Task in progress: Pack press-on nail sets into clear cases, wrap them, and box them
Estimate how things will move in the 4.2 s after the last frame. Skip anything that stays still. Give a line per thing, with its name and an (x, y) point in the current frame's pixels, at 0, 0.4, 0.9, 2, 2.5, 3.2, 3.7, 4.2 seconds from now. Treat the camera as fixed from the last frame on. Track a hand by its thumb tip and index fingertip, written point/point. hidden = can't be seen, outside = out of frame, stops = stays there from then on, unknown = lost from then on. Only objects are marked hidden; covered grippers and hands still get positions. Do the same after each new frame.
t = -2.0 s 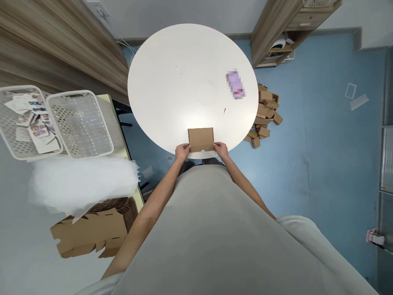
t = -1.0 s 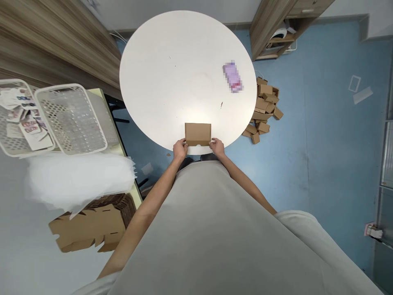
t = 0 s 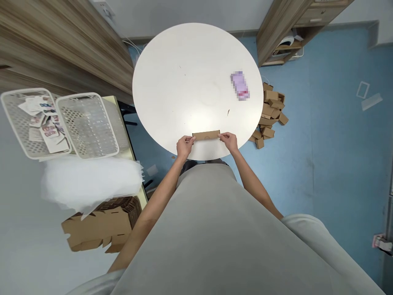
small brown cardboard box: (206, 136) (204, 135) (203, 140) (239, 140) (258, 137) (270, 132) (270, 132) hidden
left hand: (194, 137)/(193, 139) (193, 134)/(191, 130) (196, 141)/(196, 141) (275, 171)/(270, 167) (291, 150)/(286, 146) (290, 147)/(284, 144) (284, 148)/(282, 147) (233, 169)/(237, 166)
right hand: (218, 134)/(219, 137) (216, 133)/(219, 131) (220, 134)/(217, 132) (267, 162)/(265, 159) (299, 149)/(296, 146) (309, 144)/(304, 142) (291, 143)/(288, 141) (242, 165)/(238, 161)

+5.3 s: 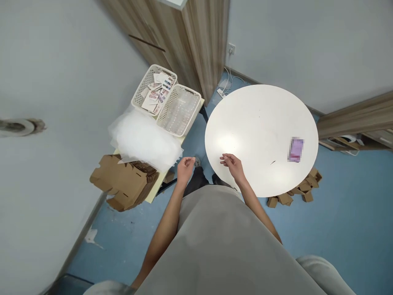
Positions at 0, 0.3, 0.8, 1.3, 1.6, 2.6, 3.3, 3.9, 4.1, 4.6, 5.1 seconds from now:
clear plastic hinged case: hidden hidden hidden hidden (173, 102) (210, 144) (213, 155) (218, 147) (216, 145) (214, 142) (225, 147)
left hand: (194, 158)/(193, 160) (190, 135)/(189, 136) (180, 109)/(183, 102) (180, 109)/(185, 105) (176, 107)/(179, 102) (208, 145)/(209, 136) (211, 157)/(215, 146) (210, 146)/(216, 145) (210, 141)/(214, 144) (210, 140)/(212, 142) (220, 147)/(223, 148)
right hand: (223, 156)/(222, 156) (223, 155)/(221, 155) (211, 150)/(212, 151) (207, 147)/(209, 149) (207, 145)/(207, 146) (205, 152)/(212, 142) (213, 164)/(216, 152) (224, 140)/(224, 140) (221, 136)/(224, 133) (219, 142)/(218, 145) (221, 141)/(220, 150)

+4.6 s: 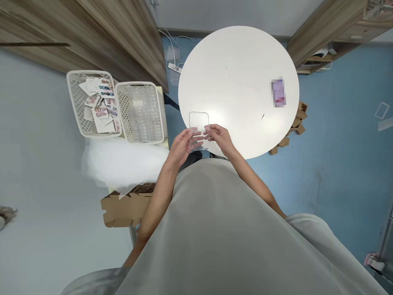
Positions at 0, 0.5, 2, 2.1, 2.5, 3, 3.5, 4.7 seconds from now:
clear plastic hinged case: (199, 130) (213, 129) (204, 133) (204, 132) (199, 120) (201, 118) stops
card of pink press-on nails: hidden hidden hidden hidden hidden hidden (78, 110) (90, 117)
left hand: (194, 129)/(197, 130) (208, 132)/(211, 131) (200, 131)/(200, 132) (199, 129)/(199, 131) (196, 116)/(195, 119) (197, 119)/(195, 116) (138, 127)/(141, 125) (109, 119)/(94, 114)
right hand: (204, 127)/(205, 129) (205, 124)/(209, 133) (210, 134)/(210, 135) (209, 132)/(210, 134) (203, 116)/(204, 119) (208, 118)/(209, 117) (171, 120)/(174, 119) (123, 125)/(128, 125)

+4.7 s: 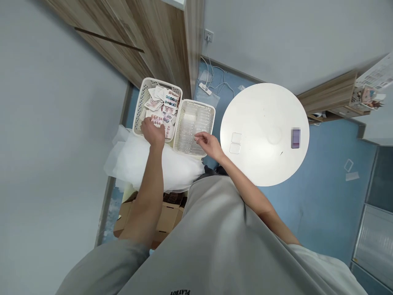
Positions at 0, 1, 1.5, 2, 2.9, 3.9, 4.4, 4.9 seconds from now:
card of pink press-on nails: (157, 121) (266, 157) (273, 161) (271, 169) (269, 168) (274, 158) (269, 154) (243, 151)
left hand: (164, 124)/(154, 117) (250, 154)/(244, 147) (260, 160)/(250, 151) (259, 162)/(251, 158) (263, 169)/(255, 162) (256, 156)/(250, 152) (252, 153)/(247, 149) (232, 155)/(230, 151)
right hand: (195, 138)/(194, 137) (266, 153)/(258, 157) (268, 162)/(261, 161) (265, 159)/(260, 158) (257, 160)/(250, 161) (268, 158)/(263, 156) (264, 155)/(259, 152) (241, 154)/(240, 152)

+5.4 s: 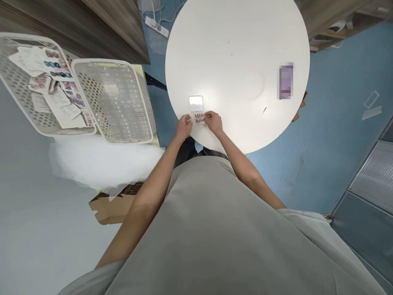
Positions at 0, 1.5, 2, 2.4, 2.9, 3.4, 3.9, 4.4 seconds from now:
clear plastic hinged case: (196, 109) (210, 137) (208, 137) (207, 136) (206, 134) (199, 130) (191, 109) (191, 102)
card of pink press-on nails: (200, 118) (208, 137) (207, 135) (206, 135) (205, 133) (198, 130) (192, 108) (192, 104)
left hand: (193, 123)/(191, 114) (203, 130)/(202, 127) (205, 139)/(197, 122) (205, 140)/(200, 132) (204, 139)/(199, 131) (196, 137)/(192, 128) (190, 119)/(186, 110) (187, 115)/(185, 107)
right hand: (205, 118)/(203, 116) (215, 134)/(213, 130) (210, 140)/(209, 134) (210, 141)/(210, 135) (208, 139)/(209, 133) (202, 136)/(203, 130) (194, 113)/(197, 109) (196, 109)/(198, 106)

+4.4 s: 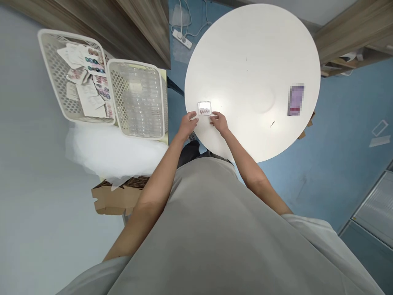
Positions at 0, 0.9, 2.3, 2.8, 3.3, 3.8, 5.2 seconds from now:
white foam wrapping sheet: hidden hidden hidden (182, 147) (231, 129) (230, 122) (240, 123)
left hand: (199, 119)/(197, 111) (193, 157)/(191, 152) unknown
right hand: (207, 115)/(210, 113) (211, 150)/(209, 147) (202, 184)/(203, 176) (211, 164)/(208, 155) (238, 147)/(236, 141) (235, 139)/(235, 135) (246, 138)/(248, 142)

